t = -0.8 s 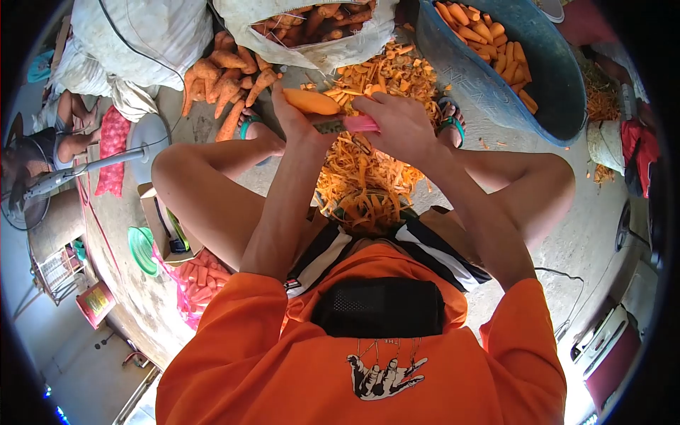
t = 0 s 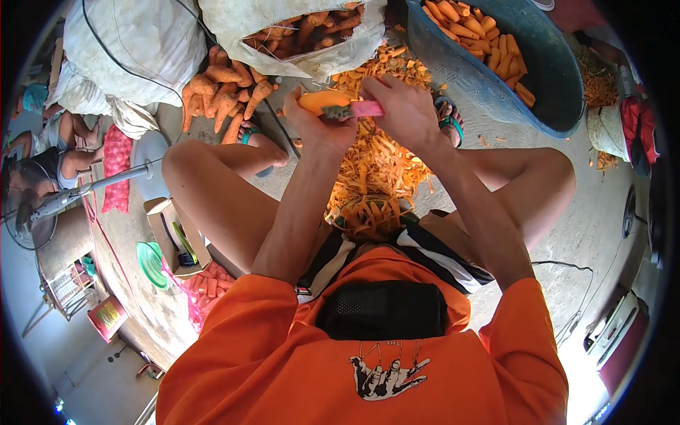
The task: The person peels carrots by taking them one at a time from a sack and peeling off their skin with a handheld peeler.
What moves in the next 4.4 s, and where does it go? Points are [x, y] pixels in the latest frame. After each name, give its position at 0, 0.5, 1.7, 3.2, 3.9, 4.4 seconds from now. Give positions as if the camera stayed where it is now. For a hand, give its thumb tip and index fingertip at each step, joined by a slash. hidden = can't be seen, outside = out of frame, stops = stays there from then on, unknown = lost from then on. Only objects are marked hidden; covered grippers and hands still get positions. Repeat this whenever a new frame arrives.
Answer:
small peeled carrot: [323, 101] [355, 126] hidden hidden hidden hidden
large thick carrot: hidden hidden [320, 40] [354, 68] [340, 75] [343, 81]
pink-handled knife: [355, 109] [513, 41] [550, 34] [413, 82] [375, 112] [373, 114]
red plastic peeler: hidden [477, 55] [515, 46] [427, 103] [396, 144] [394, 148]
left hand: [292, 89]/[319, 86] [336, 98]/[351, 112] [308, 39]/[298, 45] [345, 76]/[359, 76] [382, 116]/[364, 86] [381, 127]/[359, 89]
right hand: [369, 107]/[368, 88] [480, 42]/[487, 37] [517, 31]/[522, 28] [418, 99]/[423, 80] [394, 121]/[394, 107] [387, 120]/[386, 109]

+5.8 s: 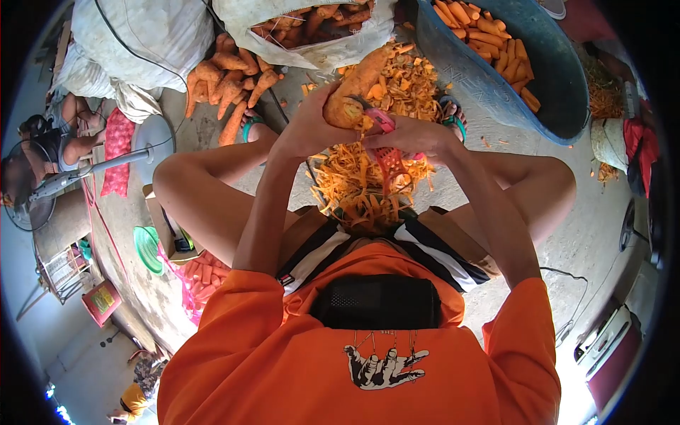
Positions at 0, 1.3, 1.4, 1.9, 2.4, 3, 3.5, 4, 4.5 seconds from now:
large thick carrot: [354, 90] [340, 105] [343, 109] [368, 130] [358, 131] [352, 136] [355, 136] [345, 126] [354, 137]
pink-handled knife: [375, 115] [437, 57] [450, 53] [460, 46] [458, 44] [413, 81] [453, 44] [410, 110] [430, 72]
red plastic peeler: [392, 168] [428, 75] [422, 74] [439, 50] [423, 54] [385, 90] [422, 53] [377, 109] [406, 72]
left hand: [360, 137]/[355, 89] [340, 77]/[353, 79] [336, 78]/[351, 79] [370, 98]/[386, 97] [358, 90]/[376, 90] [348, 97]/[366, 93] [358, 98]/[375, 96] [351, 89]/[371, 88] [357, 97]/[375, 89]
right hand: [367, 142]/[371, 145] [422, 71]/[432, 71] [409, 68]/[417, 63] [417, 46]/[425, 40] [398, 54]/[408, 50] [368, 95]/[375, 81] [404, 53]/[412, 46] [361, 110]/[362, 96] [383, 76]/[393, 75]

